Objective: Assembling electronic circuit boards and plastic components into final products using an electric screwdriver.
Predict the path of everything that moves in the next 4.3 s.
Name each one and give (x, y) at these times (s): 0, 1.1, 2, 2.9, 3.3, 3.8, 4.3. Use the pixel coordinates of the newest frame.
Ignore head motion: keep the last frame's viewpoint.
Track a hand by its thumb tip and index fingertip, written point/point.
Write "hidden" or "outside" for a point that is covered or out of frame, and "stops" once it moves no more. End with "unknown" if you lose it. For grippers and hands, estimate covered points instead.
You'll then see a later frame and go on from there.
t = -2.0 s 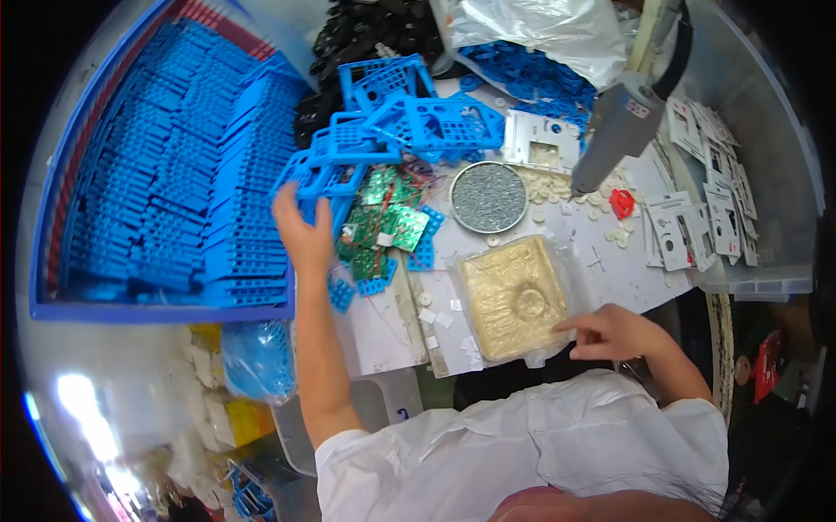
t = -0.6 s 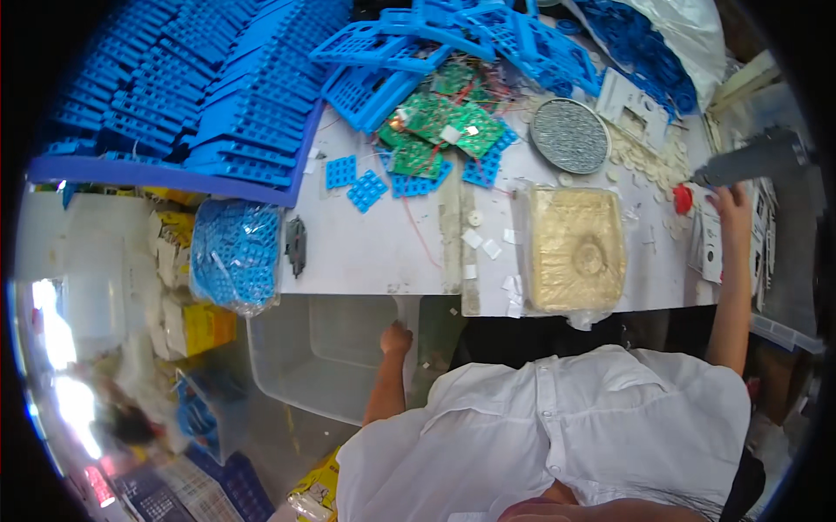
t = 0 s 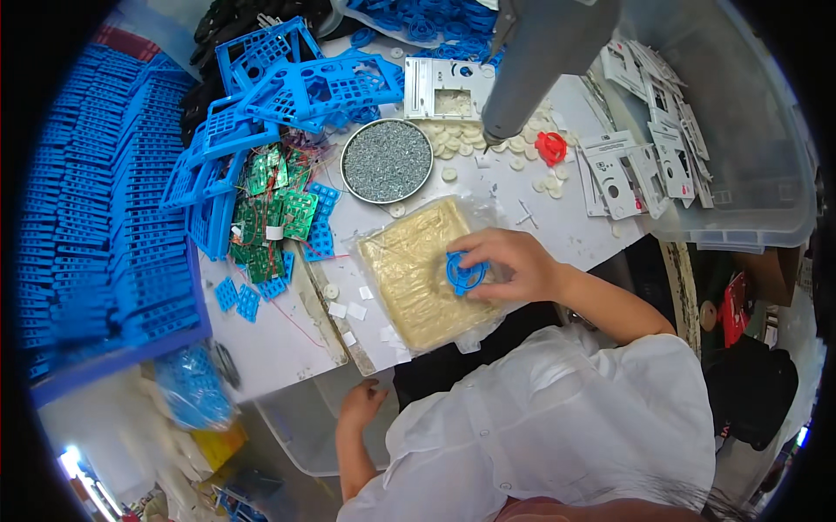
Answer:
round blue plastic knob: (465, 271) (445, 274) (447, 280) hidden hidden (441, 286) hidden
white printed faceplate: (640, 180) (640, 180) (646, 166) (503, 274) (428, 324) (442, 283) (367, 269)
blue plastic panel frame: (239, 127) (239, 127) (239, 127) (239, 127) (239, 127) (233, 128) (288, 224)
left hand: (387, 390)/(376, 382) (443, 320)/(449, 294) (447, 332)/(449, 297) (469, 321)/(473, 289) (389, 352)/(395, 328) (209, 138)/(203, 149) (292, 291)/(270, 262)
right hand: (474, 296)/(466, 268) (461, 299)/(457, 279) (565, 150)/(568, 131) (566, 289)/(546, 248) (495, 308)/(467, 263) (498, 293)/(479, 251) (432, 279)/(418, 223)

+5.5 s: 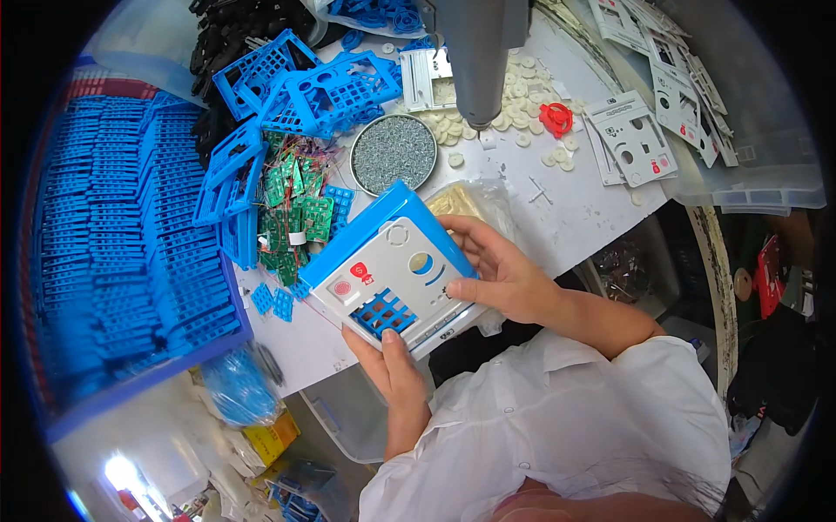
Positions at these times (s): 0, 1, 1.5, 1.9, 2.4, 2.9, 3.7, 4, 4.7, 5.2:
white printed faceplate: (398, 287) (401, 302) (402, 307) (408, 304) (417, 304) (412, 296) (410, 294) (407, 305) (411, 300) (417, 324)
blue plastic panel frame: (389, 268) (393, 284) (393, 288) (406, 284) (410, 284) (410, 279) (407, 278) (407, 289) (410, 281) (418, 324)
left hand: (385, 331)/(347, 301) (396, 348)/(339, 320) (379, 342)/(337, 314) (371, 317)/(338, 282) (386, 325)/(339, 291) (371, 313)/(336, 278) (340, 310)/(364, 280) (320, 295)/(348, 266) (336, 302)/(361, 284) (342, 297)/(359, 268)
right hand: (446, 292)/(430, 223) (449, 306)/(433, 240) (449, 313)/(433, 259) (461, 322)/(449, 252) (462, 313)/(447, 247) (455, 306)/(441, 248) (453, 299)/(436, 236) (445, 309)/(424, 258) (447, 311)/(433, 261) (479, 311)/(449, 317)

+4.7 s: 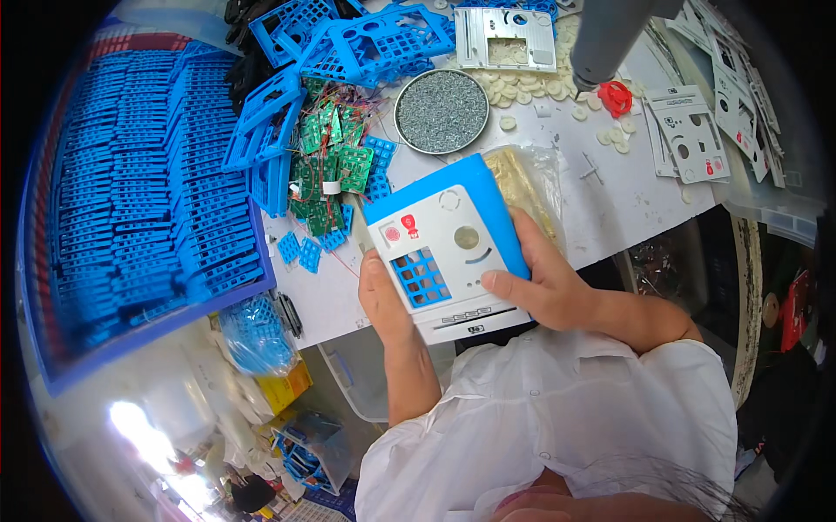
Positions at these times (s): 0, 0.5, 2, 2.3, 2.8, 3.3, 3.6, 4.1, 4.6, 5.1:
white printed faceplate: (448, 264) (451, 289) (484, 231) stops
blue plastic panel frame: (449, 243) (453, 289) (486, 232) stops
small white plastic disc: (508, 124) (508, 124) (508, 124) (506, 122) (529, 143) (540, 208) (524, 227) (510, 231) stops
left hand: (367, 257)/(395, 241) (374, 252)/(395, 223) (466, 270)/(465, 232) (466, 266)/(465, 231) (431, 259)/(433, 229) (427, 251)/(431, 228) (484, 271)/(492, 240) (489, 271)/(506, 238) stops
right hand: (485, 280)/(476, 225) (519, 285)/(488, 287) (526, 241)/(519, 207) (517, 142)/(514, 130) (535, 141)/(537, 137) (549, 203)/(552, 199) (531, 224)/(541, 220) (514, 232)/(523, 226) (527, 243)/(524, 228) (516, 287)/(514, 238)

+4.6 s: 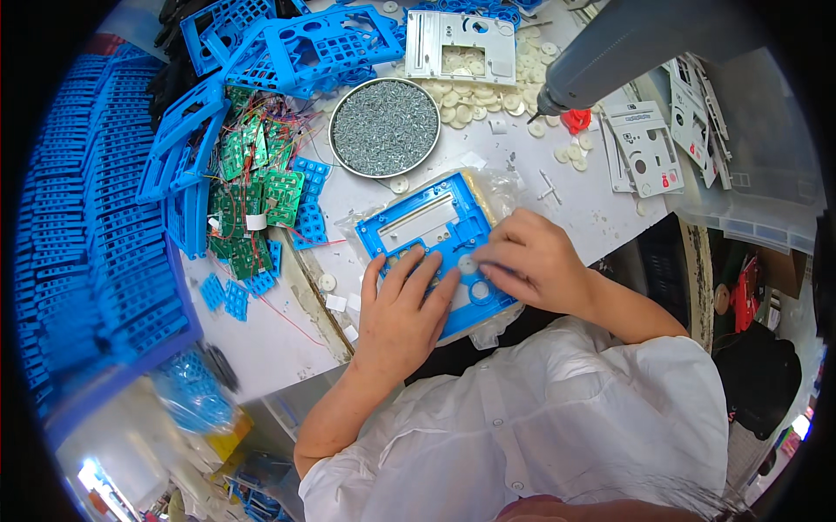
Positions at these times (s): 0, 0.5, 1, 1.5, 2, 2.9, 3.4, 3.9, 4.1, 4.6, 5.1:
gray electric screwdriver: (620, 46) (620, 46) (620, 46) (620, 46) (620, 46) (620, 46) (599, 49) (657, 59) (690, 121) (694, 293) (648, 271)
left hand: (440, 306)/(456, 272) (440, 306)/(456, 271) (441, 306)/(455, 270) (448, 313)/(455, 271) (474, 328)/(464, 273) (484, 327)/(466, 269) (403, 215)/(394, 183) (374, 125)/(370, 124) (440, 232)/(422, 243) (472, 312)/(476, 301) (470, 306)/(459, 286)
right hand: (486, 274)/(483, 258) (475, 320)/(472, 269) (479, 323)/(477, 277) (517, 289)/(507, 256) (529, 281)/(520, 250) (566, 224)/(563, 191) (560, 77)/outside (583, 104)/(503, 19) (579, 187)/(548, 107) (554, 374)/(540, 312) (501, 309)/(501, 273)

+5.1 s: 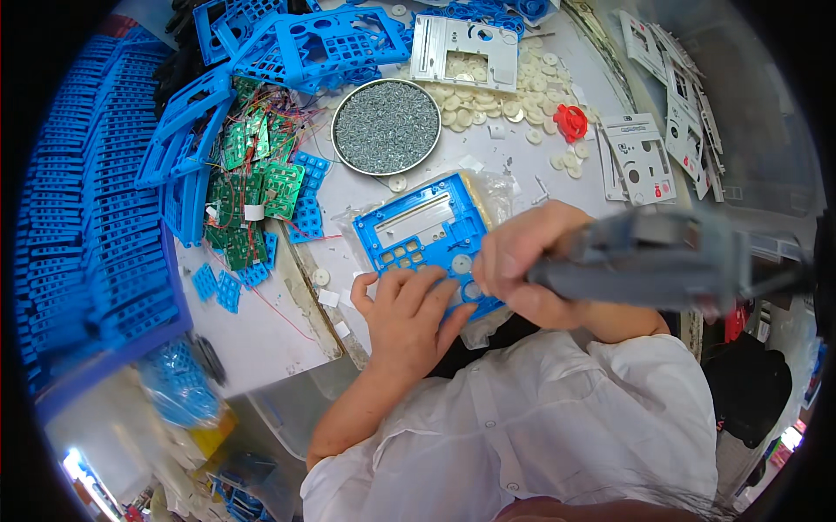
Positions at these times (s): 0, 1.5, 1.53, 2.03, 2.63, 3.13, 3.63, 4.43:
gray electric screwdriver: (640, 264) (626, 9) stops
blue button keypad: (304, 219) (283, 298) (288, 303) (379, 343) (411, 276) (402, 274) (409, 272) (413, 274)
left hand: (462, 306)/(453, 286) (287, 288)/(286, 291) (282, 300)/(286, 303) (340, 329)/(360, 320) (359, 317)/(359, 303) (393, 317)/(401, 302) (367, 314)/(373, 301) (250, 252)/(226, 251)
right hand: (496, 304)/(497, 267) (591, 233)/(606, 181) (572, 251)/(571, 203) (419, 347)/(368, 330) (410, 272)/(391, 258) (412, 271)/(390, 250) (435, 346)/(396, 273) (453, 368)/(414, 303)

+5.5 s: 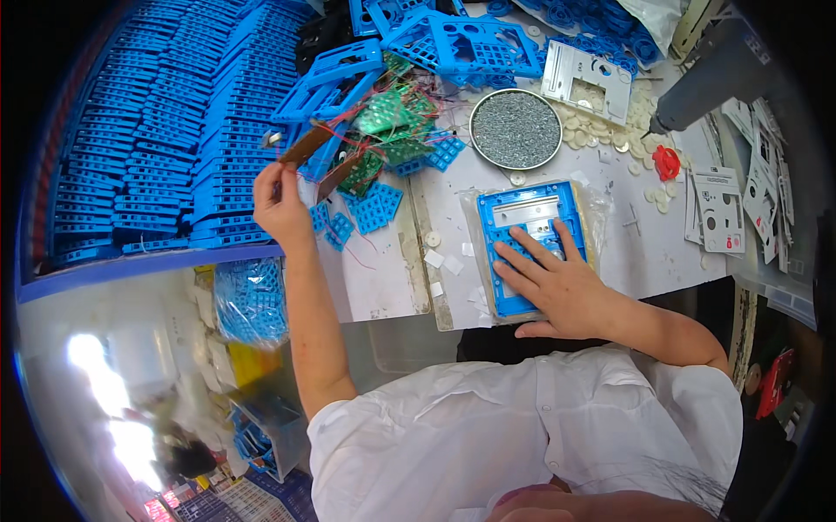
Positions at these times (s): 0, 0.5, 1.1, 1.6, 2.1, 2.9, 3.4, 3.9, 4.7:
green and brown circuit board with wires: (307, 144) (293, 191) (470, 251) (477, 256) (456, 230) (450, 232) (480, 247) (539, 296) (518, 249)
left hand: (286, 167)/(284, 163) (274, 209)/(263, 199) (436, 290)/(406, 251) (453, 262)/(466, 245) (426, 244)/(451, 229) (435, 251)/(442, 223) (460, 270)/(480, 242) (516, 320)/(529, 292) (510, 318)/(481, 266)
right hand: (519, 334)/(501, 266) (518, 326)/(500, 271) (489, 235)/(477, 225) (470, 238)/(477, 236) (499, 199)/(485, 212) (490, 252)/(477, 251) (527, 280)/(518, 268) (573, 312)/(556, 284) (527, 252)/(517, 224)

